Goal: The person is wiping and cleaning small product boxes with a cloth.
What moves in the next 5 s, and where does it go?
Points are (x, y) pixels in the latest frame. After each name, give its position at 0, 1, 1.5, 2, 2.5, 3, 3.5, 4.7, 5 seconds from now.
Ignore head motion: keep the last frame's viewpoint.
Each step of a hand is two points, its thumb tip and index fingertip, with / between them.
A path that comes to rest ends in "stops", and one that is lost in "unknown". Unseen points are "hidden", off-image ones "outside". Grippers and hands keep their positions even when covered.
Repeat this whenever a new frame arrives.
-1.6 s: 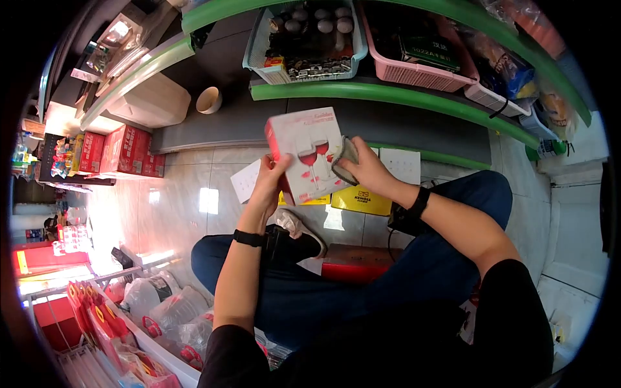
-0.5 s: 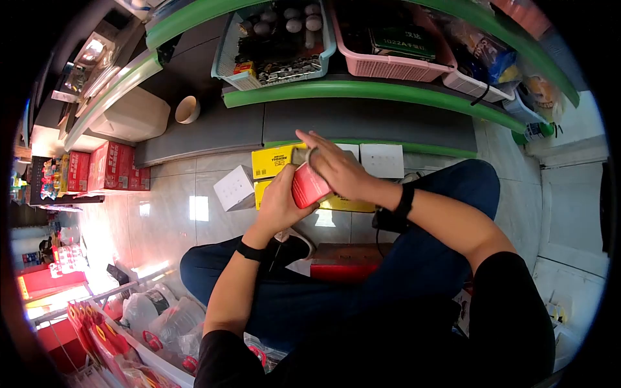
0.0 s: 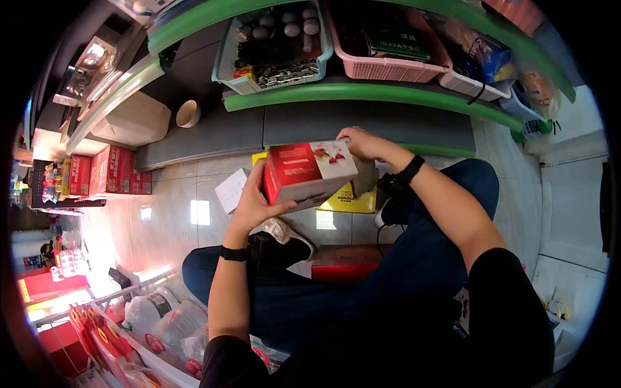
red and white wine glass box: (310, 175) (531, 127) (520, 205) (476, 219) (481, 217) hidden hidden hidden hidden
grey-beige cleaning cloth: (363, 175) (443, 177) (504, 256) (463, 229) (468, 233) (511, 194) (313, 184) (335, 165) (338, 169)
left hand: (295, 207)/(278, 158) (288, 185)/(289, 181) (317, 205)/(318, 202) (310, 209)/(309, 207) (318, 209)/(316, 205) (333, 227)/(330, 214) (316, 198)/(310, 168) (329, 170)/(331, 160) (332, 178)/(335, 166)
right hand: (338, 145)/(337, 141) (590, 205)/(572, 150) (531, 226)/(522, 220) (472, 220)/(478, 211) (480, 215)/(479, 221) (527, 170)/(531, 150) (301, 185)/(289, 159) (409, 93)/(413, 83) (411, 96)/(416, 88)

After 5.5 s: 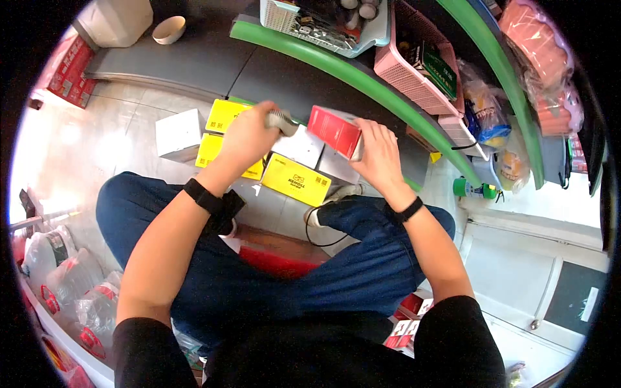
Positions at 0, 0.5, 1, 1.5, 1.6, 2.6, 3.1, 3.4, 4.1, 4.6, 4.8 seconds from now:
red and white wine glass box: (336, 131) (295, 155) (264, 144) (318, 152) (318, 152) (318, 152) (271, 143) (294, 140) (279, 158) (304, 150) (298, 147)
grey-beige cleaning cloth: (282, 122) (240, 112) (227, 89) (297, 125) (306, 117) (347, 159) (375, 115) (395, 118) (316, 147) (330, 143) (338, 158)
left hand: (270, 129)/(274, 111) (226, 108)/(228, 98) (214, 78)/(224, 71) (285, 106)/(295, 99) (284, 111)/(288, 105) (358, 204)/(379, 161) (250, 172)/(255, 109) (286, 162)/(276, 120) (305, 167)/(303, 134) (308, 173)/(299, 135) (300, 172)/(285, 134)
right hand: (356, 153)/(361, 122) (308, 171)/(295, 136) (256, 162)/(254, 107) (314, 134)/(309, 96) (336, 122)/(323, 99) (349, 137)/(310, 137) (408, 125)/(389, 110) (405, 119)/(401, 103) (294, 148)/(310, 99) (318, 138)/(319, 129) (330, 134)/(330, 139)

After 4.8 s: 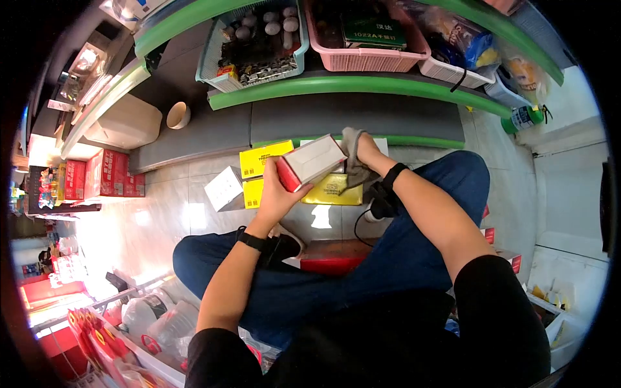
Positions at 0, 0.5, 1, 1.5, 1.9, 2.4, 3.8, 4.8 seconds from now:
red and white wine glass box: (310, 163) (283, 168) (300, 155) (294, 162) (303, 157) (296, 161) (295, 163) (288, 195)
grey-beige cleaning cloth: (354, 155) (300, 158) (324, 136) (306, 145) (332, 140) (314, 143) (327, 159) (287, 164)
left hand: (311, 185)/(284, 162) (300, 174)/(275, 157) (306, 168)/(279, 148) (305, 175)/(282, 152) (303, 176)/(275, 150) (301, 173)/(278, 143) (292, 175)/(266, 153) (258, 169)/(270, 165)
right hand: (336, 138)/(340, 142) (296, 187)/(276, 158) (317, 148)/(309, 125) (300, 157)/(291, 131) (326, 122)/(312, 128) (290, 148)/(284, 133) (314, 148)/(312, 154) (275, 178)/(261, 159)

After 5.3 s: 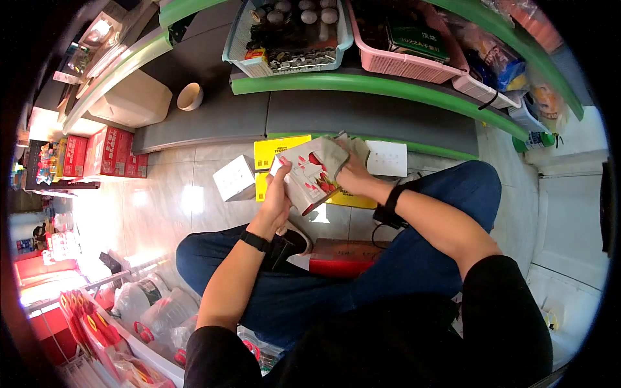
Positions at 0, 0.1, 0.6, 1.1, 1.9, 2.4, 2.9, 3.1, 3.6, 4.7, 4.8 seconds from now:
red and white wine glass box: (307, 177) (307, 176) (311, 174) (310, 166) (310, 173) (320, 169) (311, 182) (312, 175) (320, 167) (297, 152) (299, 155)
grey-beige cleaning cloth: (340, 154) (330, 167) (337, 159) (360, 149) (343, 150) (297, 187) (315, 166) (342, 169) (298, 182) (340, 126) (327, 128)
left hand: (289, 163)/(290, 163) (289, 163)/(292, 164) (290, 162)/(294, 160) (292, 165)/(281, 150) (313, 182)/(272, 144) (279, 157)/(283, 146) (287, 159)/(277, 141) (286, 161)/(281, 143) (277, 159)/(269, 139) (296, 166)/(270, 150) (305, 170)/(278, 149)
right hand: (323, 164)/(318, 148) (314, 186)/(305, 164) (328, 172)/(321, 152) (362, 138)/(362, 144) (332, 140)/(331, 136) (301, 194)/(292, 165) (312, 159)/(312, 140) (336, 150)/(339, 139) (294, 185)/(287, 156) (348, 129)/(338, 127) (335, 144)/(326, 138)

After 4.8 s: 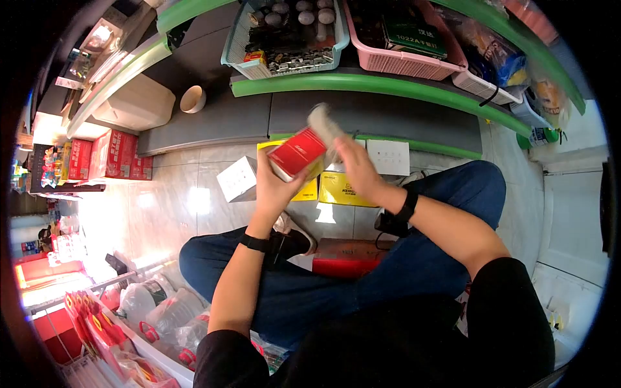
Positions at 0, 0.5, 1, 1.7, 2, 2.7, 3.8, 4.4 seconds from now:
red and white wine glass box: (299, 155) (323, 154) (325, 154) (316, 155) (308, 160) (320, 158) (323, 154) (316, 158)
grey-beige cleaning cloth: (326, 128) (303, 163) (308, 149) (346, 151) (335, 154) (347, 129) (362, 153) (333, 143)
left hand: (305, 171)/(279, 149) (315, 177)/(294, 154) (319, 175)/(295, 152) (317, 175)/(292, 149) (305, 184)/(293, 147) (322, 176)/(304, 144) (324, 179)/(297, 144) (321, 179)/(299, 152)
right hand: (334, 144)/(326, 138) (311, 168)/(308, 139) (317, 165)/(314, 138) (353, 130)/(346, 135) (339, 139)/(328, 147) (340, 118)/(338, 118) (359, 132)/(360, 139) (332, 138)/(324, 147)

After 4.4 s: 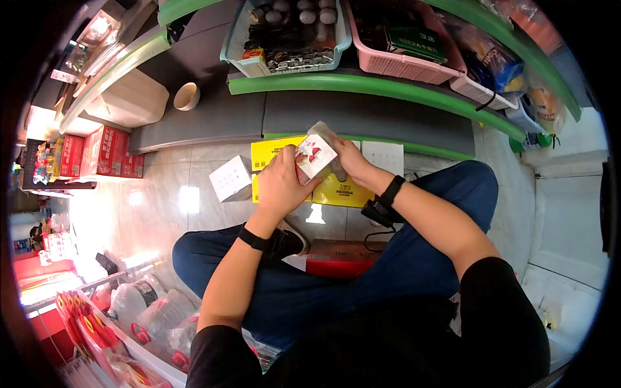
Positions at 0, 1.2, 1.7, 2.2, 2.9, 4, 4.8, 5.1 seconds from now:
red and white wine glass box: (312, 158) (439, 185) (529, 180) (460, 205) (480, 208) hidden hidden hidden
grey-beige cleaning cloth: (329, 144) hidden (509, 226) hidden hidden (408, 185) (459, 135) (463, 126)
left hand: (318, 180)/(296, 153) (312, 181)/(303, 134) (316, 176)/(303, 182) (338, 189)/(327, 195) outside/(407, 383) (398, 303)/(396, 298) (338, 225)/(337, 221) (348, 222)/(349, 216)
right hand: (329, 139)/(320, 148) (431, 201)/(436, 152) (538, 217)/(532, 204) (452, 206)/(461, 225) (465, 216)/(458, 217) (395, 175)/(396, 169) (450, 121)/(451, 124) (457, 127)/(459, 123)

